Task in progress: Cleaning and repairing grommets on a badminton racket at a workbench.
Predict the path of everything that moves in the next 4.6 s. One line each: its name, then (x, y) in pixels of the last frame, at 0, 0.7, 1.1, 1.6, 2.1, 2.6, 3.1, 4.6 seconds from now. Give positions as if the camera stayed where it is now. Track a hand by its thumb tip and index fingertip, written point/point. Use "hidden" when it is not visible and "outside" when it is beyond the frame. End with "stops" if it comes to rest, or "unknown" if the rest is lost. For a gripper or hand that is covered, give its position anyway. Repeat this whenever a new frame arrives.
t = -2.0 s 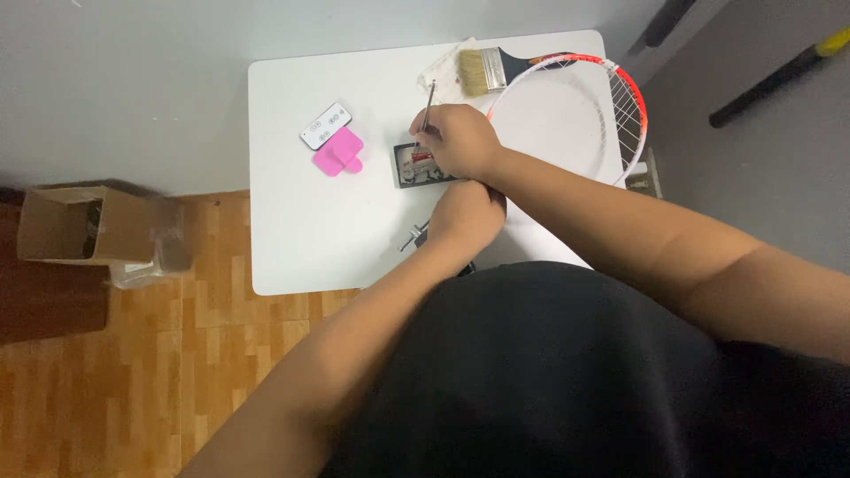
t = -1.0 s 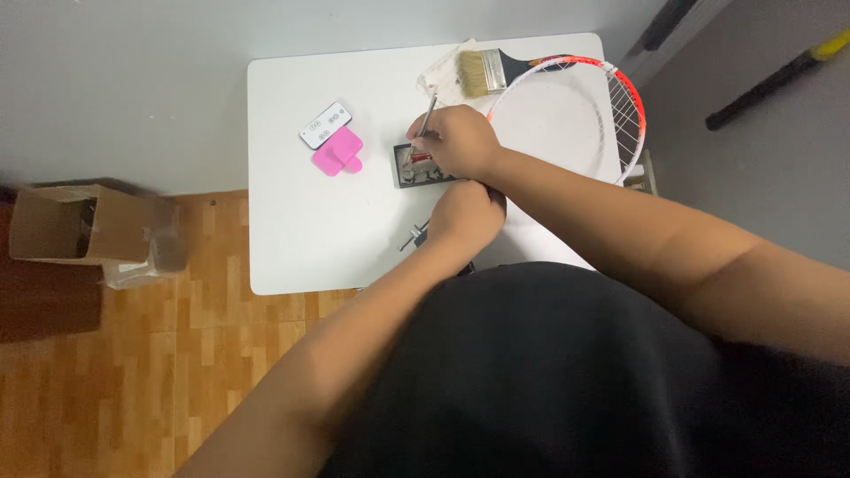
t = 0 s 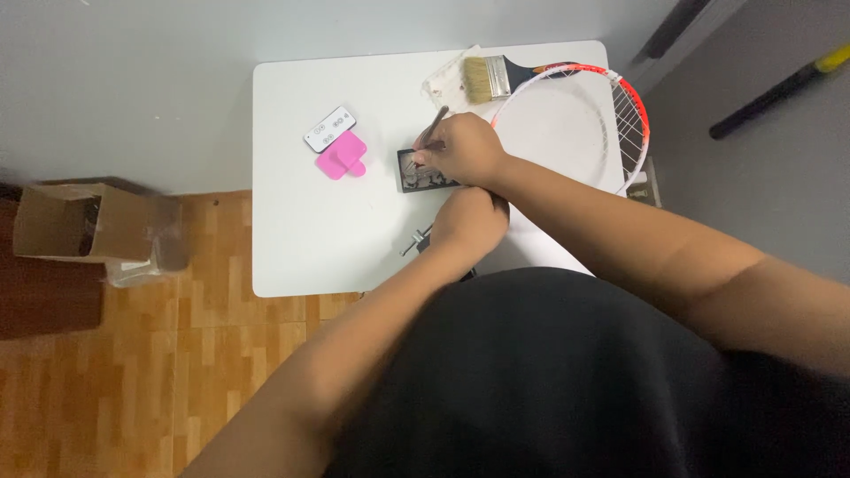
metal tweezers: (432, 129) (432, 126) (432, 124) (431, 116) (426, 113) stops

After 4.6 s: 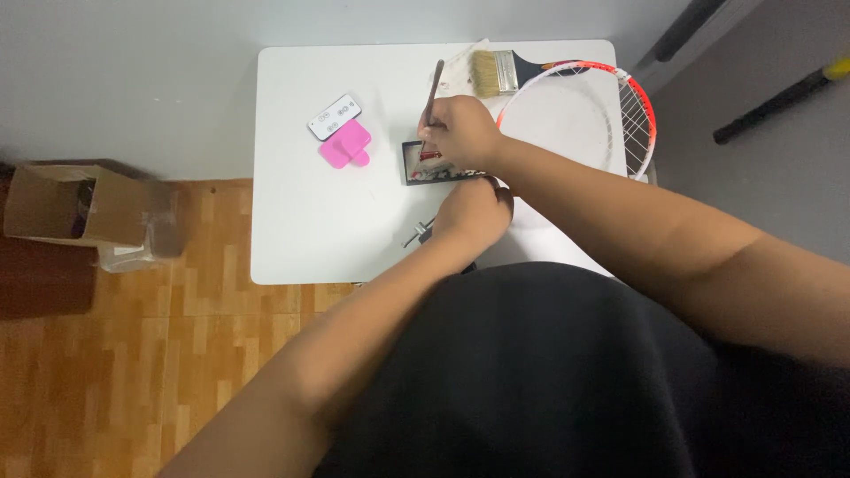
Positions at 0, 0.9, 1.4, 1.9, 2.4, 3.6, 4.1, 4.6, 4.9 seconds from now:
metal tweezers: (430, 98) (568, 85) (618, 100) (641, 83) (596, 92) (616, 81) (603, 85) stops
small red grommet piece: (429, 155) (482, 124) (518, 128) (540, 135) (553, 137) (561, 125) (562, 125) (552, 126) (555, 128)
left hand: (502, 192)/(497, 201) (495, 135)/(464, 114) (512, 122)/(513, 125) (534, 127)/(525, 105) (544, 130)/(542, 99) (560, 134)/(549, 130) (561, 133)/(556, 124) (543, 132)/(543, 123) (550, 138)/(551, 116)
right hand: (422, 133)/(425, 132) (550, 88)/(546, 91) (603, 100)/(596, 107) (620, 120)/(613, 114) (568, 133)/(560, 137) (577, 120)/(568, 127) (565, 126)/(559, 130) stops

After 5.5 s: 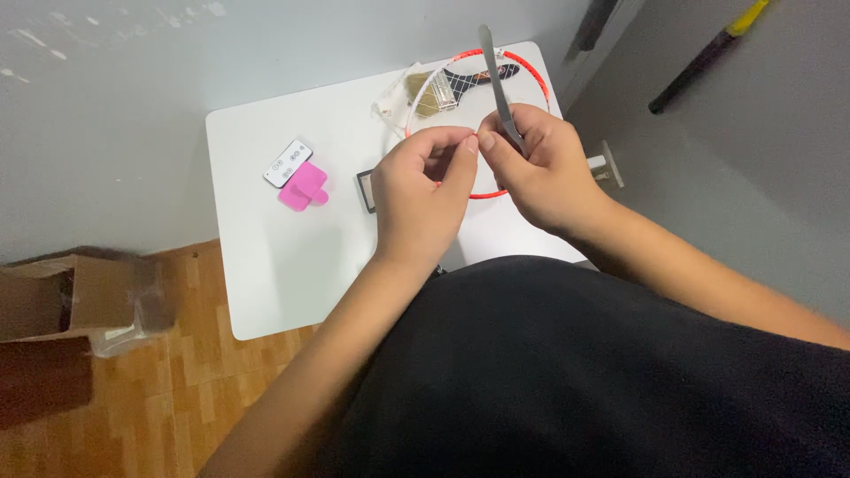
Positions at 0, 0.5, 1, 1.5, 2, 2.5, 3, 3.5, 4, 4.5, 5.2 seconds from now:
left hand: (472, 143)/(470, 139) (467, 140)/(468, 141) (463, 139)/(466, 138) (469, 144)/(472, 142) (476, 147)/(476, 144) (465, 142)/(470, 147) (464, 144)/(464, 151) (459, 142)/(452, 150) (470, 143)/(461, 149) (466, 138)/(464, 140) (479, 146)/(475, 150)

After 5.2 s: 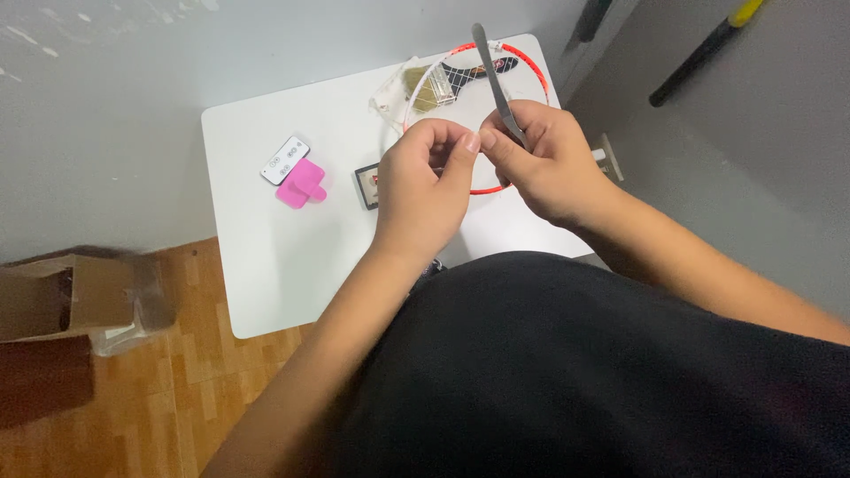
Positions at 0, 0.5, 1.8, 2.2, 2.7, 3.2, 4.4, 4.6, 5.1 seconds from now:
left hand: (475, 138)/(470, 143) (479, 136)/(470, 126) (476, 139)/(471, 132) (476, 140)/(470, 133) (475, 140)/(471, 135) (471, 146)/(468, 147) (476, 140)/(470, 129) (472, 138)/(469, 133) (463, 133)/(466, 139)
right hand: (482, 138)/(482, 146) (497, 122)/(488, 137) (486, 130)/(482, 137) (486, 131)/(482, 136) (487, 131)/(485, 138) (484, 141)/(480, 143) (487, 137)/(483, 140) (485, 140)/(481, 143) (482, 142)/(480, 145)

